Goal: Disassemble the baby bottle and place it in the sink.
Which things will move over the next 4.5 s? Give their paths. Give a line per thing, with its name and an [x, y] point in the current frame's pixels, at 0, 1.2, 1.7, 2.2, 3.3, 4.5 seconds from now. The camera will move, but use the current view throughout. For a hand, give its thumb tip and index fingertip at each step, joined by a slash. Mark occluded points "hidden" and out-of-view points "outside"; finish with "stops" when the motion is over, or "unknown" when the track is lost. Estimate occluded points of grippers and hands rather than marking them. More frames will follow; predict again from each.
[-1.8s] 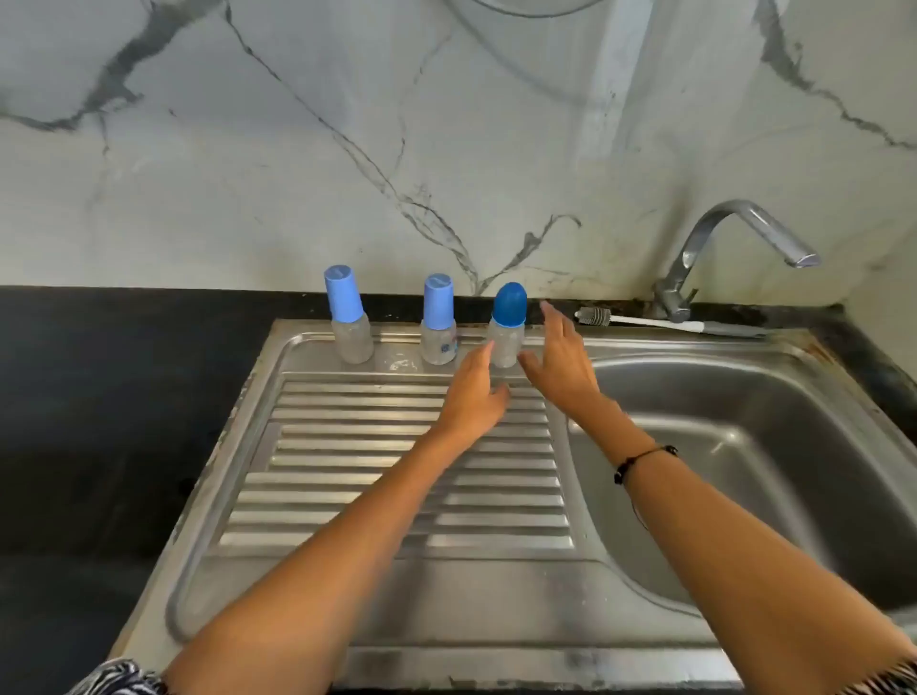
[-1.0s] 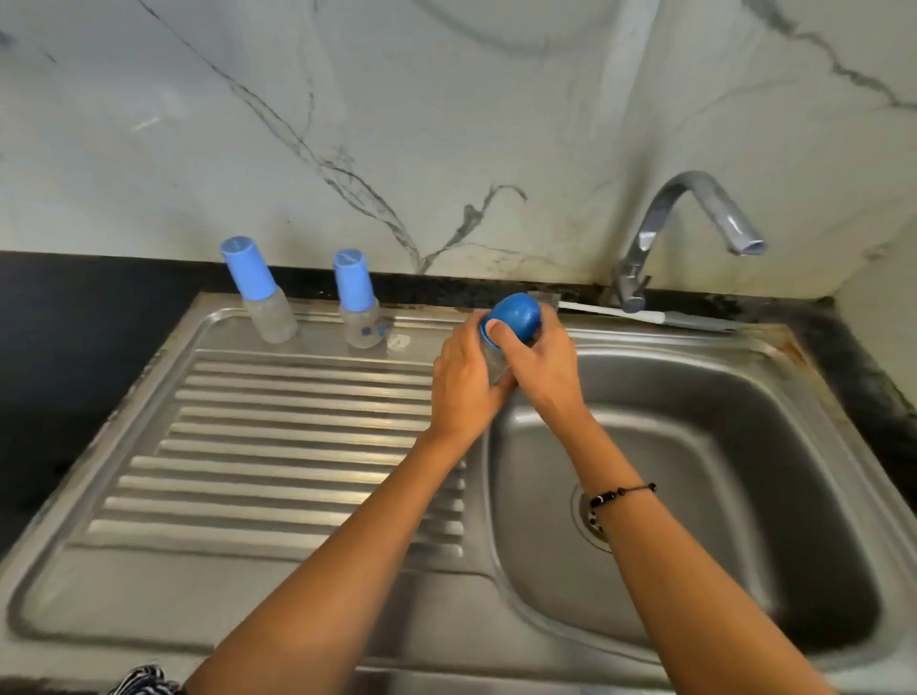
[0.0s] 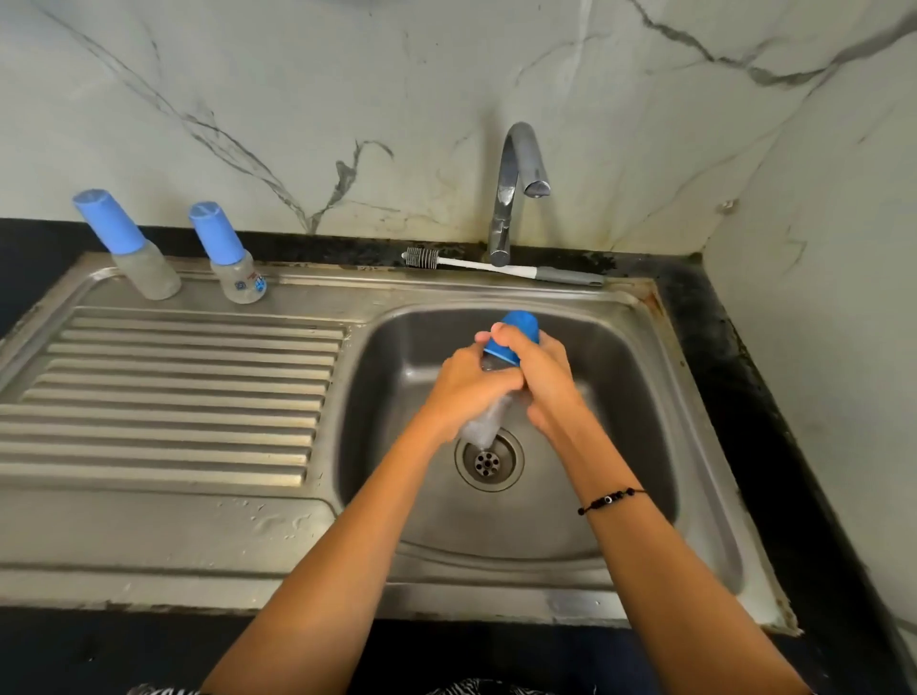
clear baby bottle body: [487, 410] [477, 451] [490, 456] [497, 448] [495, 399] [464, 477]
dark blue dome cap: [517, 330] [534, 418] [537, 418] hidden [490, 466] [490, 466]
blue screw ring: hidden [485, 412] [497, 420] [502, 407] [541, 383] [525, 423]
clear bottle nipple: hidden [491, 395] [504, 404] [517, 394] [565, 371] hidden
left hand: [523, 372]/[515, 366] [506, 425]/[497, 427] [518, 432]/[507, 431] [521, 435]/[483, 402] [502, 407]/[487, 378] [448, 487]/[427, 455]
right hand: [491, 331]/[489, 335] [514, 417]/[540, 416] [537, 418]/[553, 393] [496, 406]/[502, 405] [529, 363]/[539, 367] [519, 397]/[519, 407]

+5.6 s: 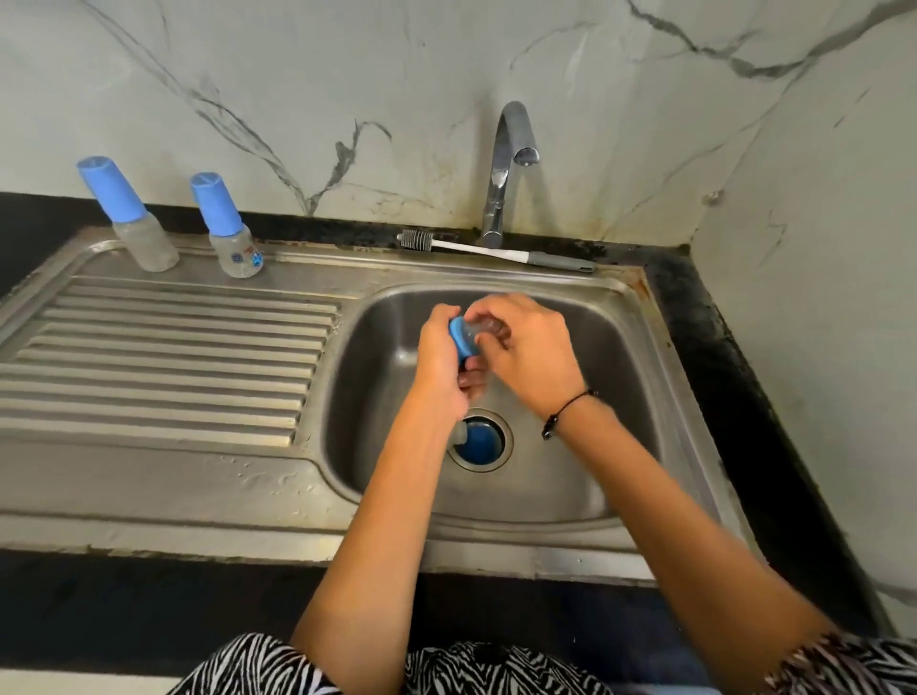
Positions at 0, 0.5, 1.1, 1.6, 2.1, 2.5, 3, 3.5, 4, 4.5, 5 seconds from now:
blue screw ring: [461, 338] [466, 347] [461, 350] [462, 340] [459, 337] [463, 324] [474, 328] [480, 345] [493, 366] [517, 435] [519, 456]
clear bottle nipple: [483, 330] [480, 338] [477, 348] [474, 341] [470, 334] hidden hidden hidden [508, 368] hidden hidden
left hand: [464, 311]/[479, 343] [472, 325]/[473, 355] [466, 324]/[469, 356] [472, 316]/[485, 345] [471, 309]/[476, 340] [474, 295]/[482, 325] [486, 298]/[499, 332] [501, 309]/[501, 337] [493, 331]/[508, 360] [481, 460]/[488, 461] [488, 466]/[488, 460]
right hand: [487, 333]/[467, 317] [481, 350]/[477, 356] [477, 343]/[471, 339] [477, 335]/[472, 335] [472, 326]/[474, 331] [468, 314]/[475, 309] [491, 324]/[490, 328] [488, 338]/[495, 346] [475, 376]/[486, 346] [517, 446]/[515, 430] [525, 454]/[527, 449]

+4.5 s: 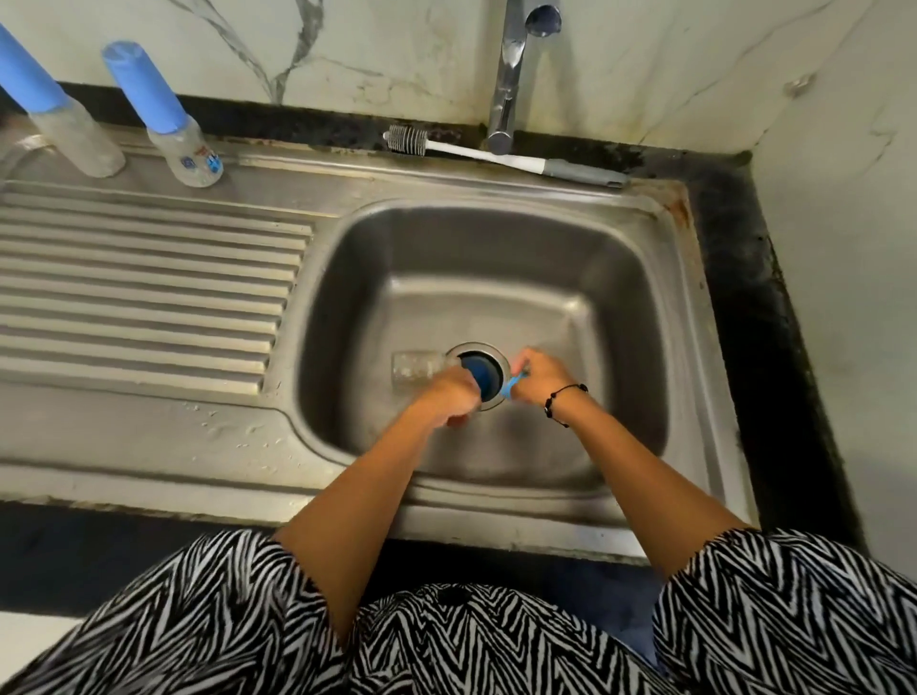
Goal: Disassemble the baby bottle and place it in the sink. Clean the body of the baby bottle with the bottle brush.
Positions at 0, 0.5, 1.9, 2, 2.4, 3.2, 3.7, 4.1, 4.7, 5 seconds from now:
clear baby bottle body: [421, 368] [421, 368] [421, 368] [421, 368] [421, 368] [439, 366] [422, 352] [405, 269] [364, 266] [348, 262]
blue screw ring: [513, 383] [516, 399] [533, 414] stops
white and grey bottle brush: [509, 159] [509, 159] [509, 159] [509, 159] [507, 160] [500, 360] [503, 340] [514, 311] [500, 355] [457, 360]
left hand: [472, 407]/[481, 406] [481, 411]/[482, 401] [480, 214]/[488, 210] [479, 193]/[488, 188] [483, 181]/[492, 177] [427, 358]/[420, 351] [434, 363]/[404, 336] [413, 293]/[390, 265] [368, 259]/[312, 204] [359, 239]/[343, 226]
right hand: [512, 393]/[512, 378] [523, 397]/[526, 390] [506, 239]/[516, 241] [512, 215]/[523, 208] [530, 167]/[530, 157] [503, 366]/[508, 352] [496, 339]/[501, 354] [515, 295]/[508, 332] [496, 345]/[502, 378] [456, 340]/[465, 393]

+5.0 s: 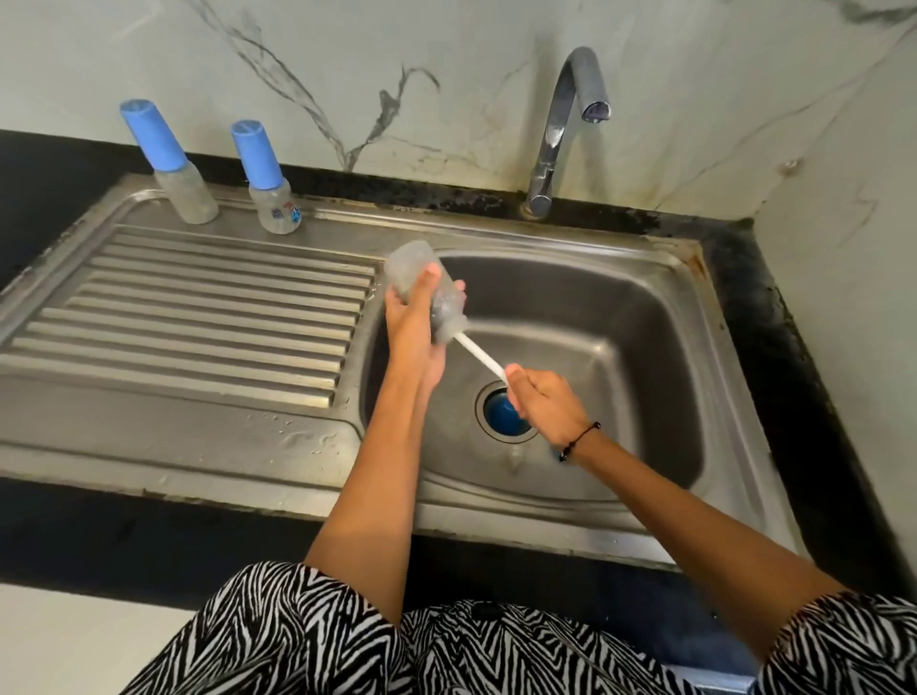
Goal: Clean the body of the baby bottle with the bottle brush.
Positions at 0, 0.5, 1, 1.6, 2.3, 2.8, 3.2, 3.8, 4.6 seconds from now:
clear baby bottle body: [426, 289] [435, 278] [434, 276] [420, 255] [366, 293] [359, 301] [410, 258] [375, 293] [362, 249]
white and grey bottle brush: [512, 380] [510, 355] [509, 352] [477, 328] [488, 362] [515, 360] [503, 338] [502, 377] [479, 352]
left hand: [436, 271]/[417, 263] [420, 267]/[433, 274] [442, 288]/[446, 279] [450, 270]/[447, 263] [390, 262]/[408, 275] [381, 268]/[403, 277] [452, 251]/[461, 262] [411, 277]/[417, 291] [409, 252]/[412, 260]
right hand: [509, 362]/[518, 409] [501, 338]/[513, 380] [499, 334]/[507, 372] [472, 318]/[496, 336] [498, 372]/[493, 343] [527, 363]/[513, 339] [500, 341]/[496, 333] [505, 382]/[495, 359] [485, 364]/[478, 342]

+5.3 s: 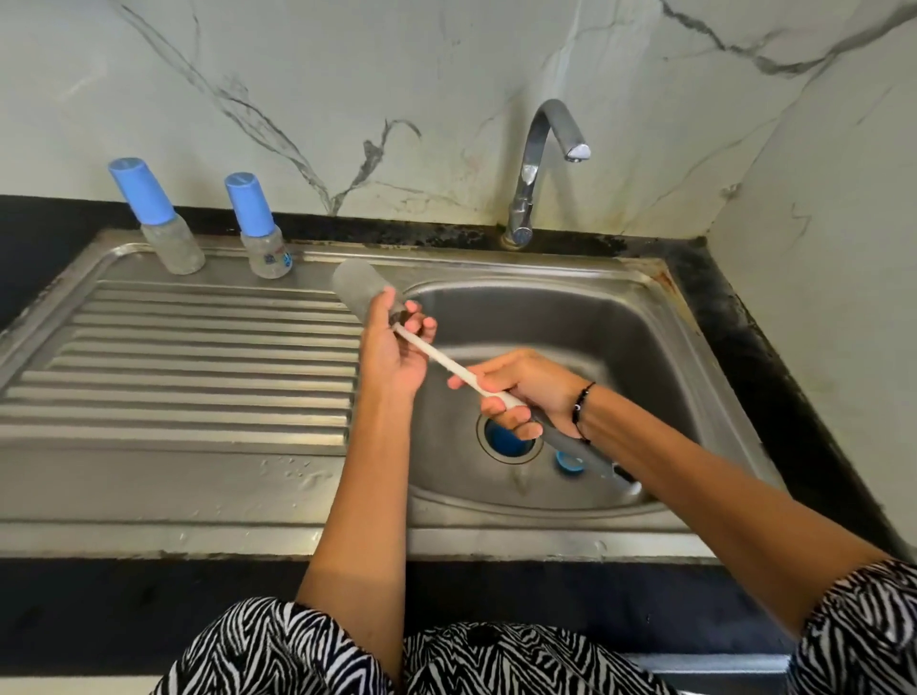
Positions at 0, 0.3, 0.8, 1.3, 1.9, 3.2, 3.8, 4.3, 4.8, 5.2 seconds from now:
clear baby bottle body: [367, 292] [341, 309] [379, 281] [347, 302] [356, 291] [379, 262] [373, 279] [375, 261] [366, 279] [362, 254]
white and grey bottle brush: [494, 393] [496, 394] [473, 352] [488, 376] [489, 372] [492, 360] [491, 374] [496, 356] [501, 370] [495, 378]
left hand: [397, 288]/[402, 300] [375, 296]/[382, 306] [419, 278]/[433, 290] [375, 287]/[382, 297] [386, 277]/[390, 285] [412, 285]/[388, 266] [412, 298]/[413, 288] [420, 274]/[421, 267] [400, 274]/[418, 279] [392, 259]/[398, 261]
right hand: [482, 387]/[452, 388] [488, 389]/[475, 382] [466, 346]/[448, 312] [480, 364]/[459, 364] [476, 367]/[462, 383] [484, 353]/[487, 373] [478, 365]/[490, 390] [481, 340]/[488, 364] [482, 360]/[495, 376] [479, 374]/[491, 391]

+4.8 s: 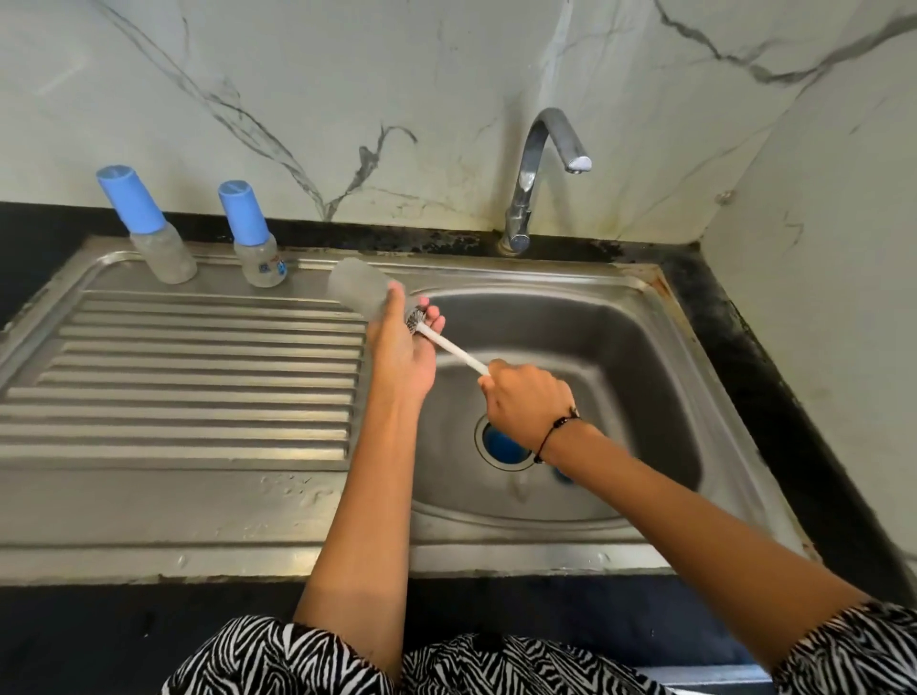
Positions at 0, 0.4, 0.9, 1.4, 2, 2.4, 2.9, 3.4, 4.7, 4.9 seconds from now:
clear baby bottle body: [365, 291] [362, 269] [366, 272] [411, 276] [370, 317] [391, 301] [372, 312] [383, 299] [386, 327] [395, 325]
white and grey bottle brush: [503, 383] [498, 392] [509, 392] [501, 366] [499, 408] [476, 380] [502, 407] [469, 374] [489, 410] [486, 408]
left hand: [399, 286]/[418, 290] [392, 273]/[399, 275] [424, 279]/[427, 277] [446, 287]/[456, 298] [400, 311]/[414, 327] [418, 302]/[435, 326] [398, 308]/[415, 324] [412, 301]/[429, 322] [383, 297]/[392, 314] [385, 300]/[402, 309]
right hand: [484, 372]/[497, 388] [481, 387]/[494, 406] [488, 378]/[512, 402] [492, 357]/[500, 362] [504, 407]/[500, 390] [466, 367]/[455, 318] [513, 450]/[494, 400] [466, 367]/[458, 330] [486, 408]/[465, 373] [486, 408]/[470, 379]

